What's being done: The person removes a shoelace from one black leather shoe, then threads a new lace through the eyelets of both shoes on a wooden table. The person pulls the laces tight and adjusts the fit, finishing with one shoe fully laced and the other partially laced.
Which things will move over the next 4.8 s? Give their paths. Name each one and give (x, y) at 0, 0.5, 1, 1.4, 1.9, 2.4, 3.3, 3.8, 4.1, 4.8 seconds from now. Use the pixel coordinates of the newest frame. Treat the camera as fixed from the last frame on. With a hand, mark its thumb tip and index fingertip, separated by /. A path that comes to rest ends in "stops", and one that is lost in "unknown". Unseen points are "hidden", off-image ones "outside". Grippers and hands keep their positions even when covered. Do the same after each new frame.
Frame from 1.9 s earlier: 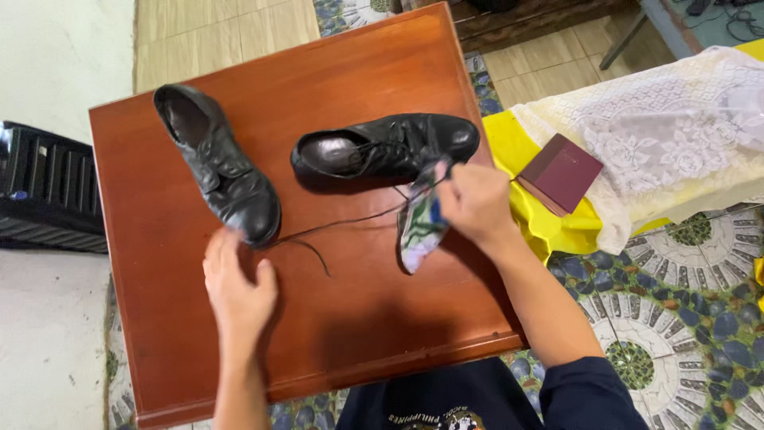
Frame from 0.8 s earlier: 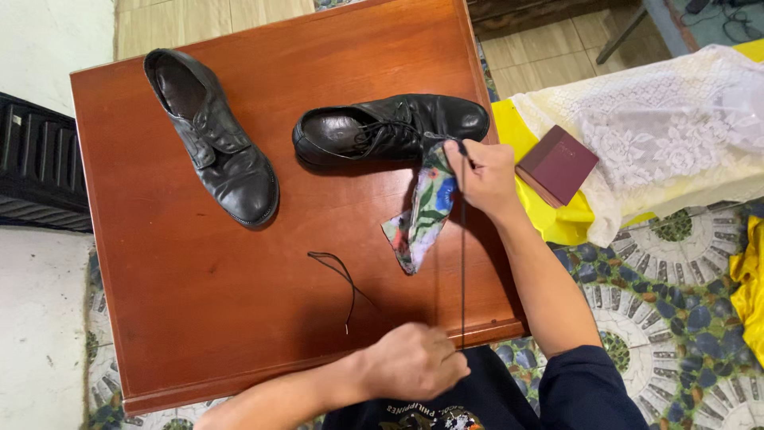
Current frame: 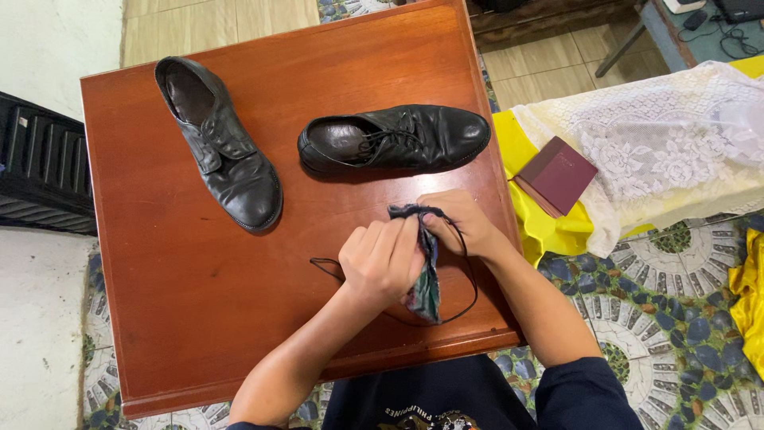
floral cloth with black stain: (425, 263) (434, 285) (430, 246) (435, 265) (426, 257) (433, 231) (439, 210) (407, 255) (413, 239) (421, 227)
black shoelace: (474, 287) (471, 291) (459, 283) (461, 278) (336, 278) (474, 238) (331, 242) (311, 243) (313, 250) (322, 252)
left hand: (415, 236)/(414, 214) (411, 241)/(401, 246) (415, 248)/(399, 254) (438, 241)/(418, 249) (422, 259)/(425, 276) (299, 254)/(272, 249) (185, 332)/(200, 353) (408, 243)/(415, 214) (398, 232)/(382, 250) (431, 218)/(427, 179)
right hand: (420, 219)/(425, 220) (409, 232)/(427, 236) (436, 198)/(443, 209) (429, 211)/(440, 220) (427, 202)/(441, 207) (449, 175)/(456, 188) (474, 134)/(480, 154) (416, 195)/(425, 210) (426, 186)/(435, 202) (439, 185)/(447, 193)

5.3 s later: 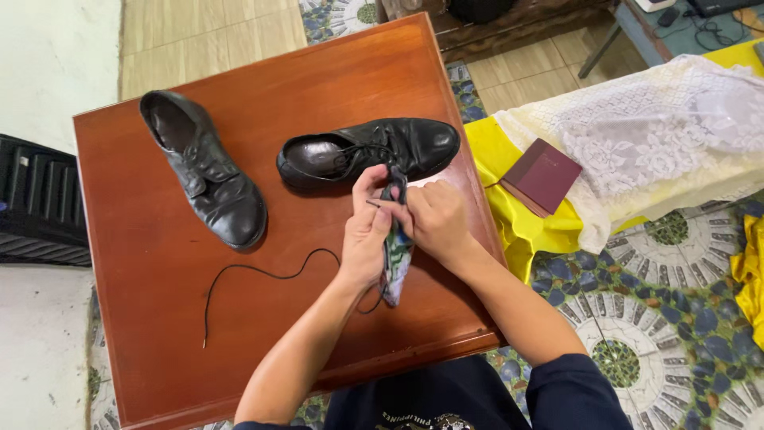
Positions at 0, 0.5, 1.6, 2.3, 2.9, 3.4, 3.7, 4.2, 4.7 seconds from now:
floral cloth with black stain: (396, 245) (431, 204) (417, 211) (405, 216) (420, 214) (435, 231) (438, 265) (409, 260) (433, 202)
black shoelace: (316, 251) (372, 254) (476, 271) (463, 323) (500, 268) (469, 332) (475, 317) (451, 300) (303, 227)
left hand: (387, 208)/(403, 216) (321, 301)/(321, 314) (489, 380)/(459, 383) (430, 246)/(436, 246) (519, 350)/(498, 348) (423, 289)/(418, 286) (433, 253)/(420, 239) (376, 206)/(394, 220) (88, 289)/(106, 293)
right hand: (398, 200)/(407, 206) (470, 139)/(477, 159) (449, 152)/(453, 178) (423, 202)/(438, 208) (464, 171)/(463, 193) (459, 199)/(442, 205) (448, 210)/(434, 207) (421, 206)/(419, 211) (484, 140)/(481, 165)

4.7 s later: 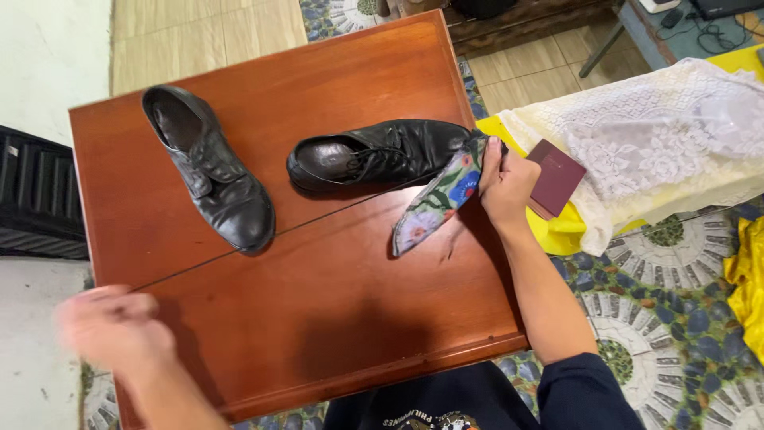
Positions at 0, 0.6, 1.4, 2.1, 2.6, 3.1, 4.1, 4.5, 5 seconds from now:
floral cloth with black stain: (442, 197) (407, 271) (432, 199) (438, 254) (432, 263) (430, 266) (447, 272) (439, 314) outside
black shoelace: (310, 220) (313, 254) (335, 248) (341, 250) stops
left hand: (90, 281)/(109, 284) (388, 226)/(395, 233) (299, 262)/(289, 287) (385, 243)/(372, 212) (426, 230)/(419, 223) (415, 233)/(426, 229) (435, 252)/(443, 252) (429, 291)/(441, 289) outside
right hand: (496, 134)/(491, 160) (420, 212)/(435, 226) (474, 155)/(460, 173) (473, 216)/(463, 210) (440, 244)/(452, 208) (449, 246)/(448, 231) (467, 256)/(459, 256) (474, 307)/(459, 298) outside

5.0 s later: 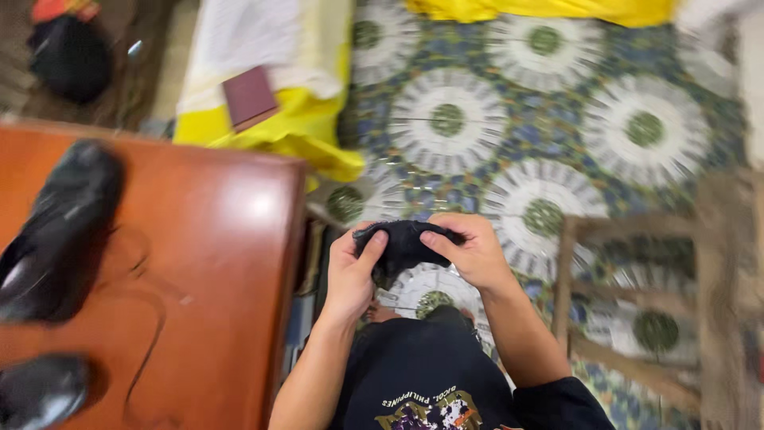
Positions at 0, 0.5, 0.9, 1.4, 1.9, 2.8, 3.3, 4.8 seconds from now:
floral cloth with black stain: (403, 246) (637, 291) (713, 349) outside hidden hidden hidden hidden
black shoelace: (155, 305) (155, 305) (155, 305) (155, 305) (155, 305) (223, 334) (182, 321) (138, 380)
black leather shoe with lace: (57, 233) (57, 233) (57, 233) (57, 233) (57, 233) (57, 233) (57, 233) (136, 220)
left hand: (384, 236)/(393, 234) (623, 281)/(625, 280) (681, 309)/(686, 305) (606, 264)/(603, 263) (360, 307)/(364, 304) (236, 408)/(231, 410) outside outside
right hand: (425, 238)/(423, 239) (642, 299)/(644, 293) (752, 356)/(751, 352) (735, 318)/(746, 325) (479, 273)/(478, 267) (246, 301)/(237, 299) (205, 153)/(205, 152) (191, 207)/(158, 180)

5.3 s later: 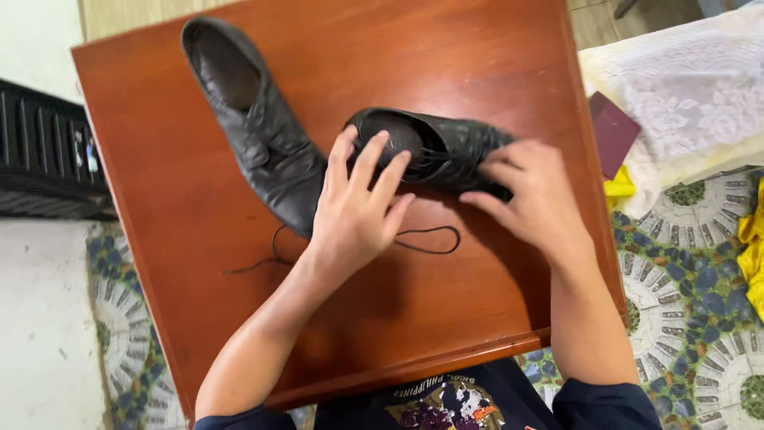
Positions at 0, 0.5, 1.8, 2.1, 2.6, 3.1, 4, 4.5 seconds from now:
black leather shoe with lace: (432, 152) (469, 168) (476, 181) (473, 183) (470, 184) (475, 187) (468, 190) (475, 185)
black shoelace: (444, 158) (444, 158) (490, 174) (547, 167) (453, 195) (444, 188) (444, 193) (458, 191)
left hand: (403, 199)/(403, 162) (450, 194)/(430, 138) (465, 196)/(463, 149) (456, 194)/(460, 153) (439, 179)/(441, 170) (245, 127)/(260, 120) (416, 199)/(419, 200) (445, 190)/(453, 179)
right hand: (467, 199)/(482, 173) (481, 220)/(490, 212) (517, 181)/(515, 174) (710, 139)/(698, 146) (477, 191)/(469, 173) (466, 178)/(468, 160) (460, 181)/(461, 169) (473, 167)/(478, 159)

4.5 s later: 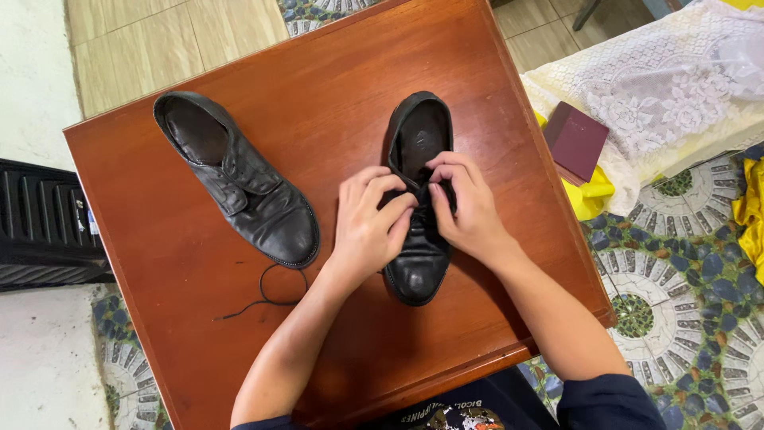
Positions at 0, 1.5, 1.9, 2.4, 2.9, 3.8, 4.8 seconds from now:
left hand: (409, 209)/(413, 198) (409, 192)/(407, 188) (413, 193)/(405, 194) (414, 205)/(416, 195) (402, 215)/(390, 209) (428, 204)/(416, 190) (399, 193)/(403, 183)
right hand: (434, 186)/(435, 178) (434, 183)/(440, 174) (423, 195)/(421, 184) (446, 181)/(449, 172) (454, 168)/(463, 166) (430, 212)/(427, 185) (430, 215)/(422, 187)

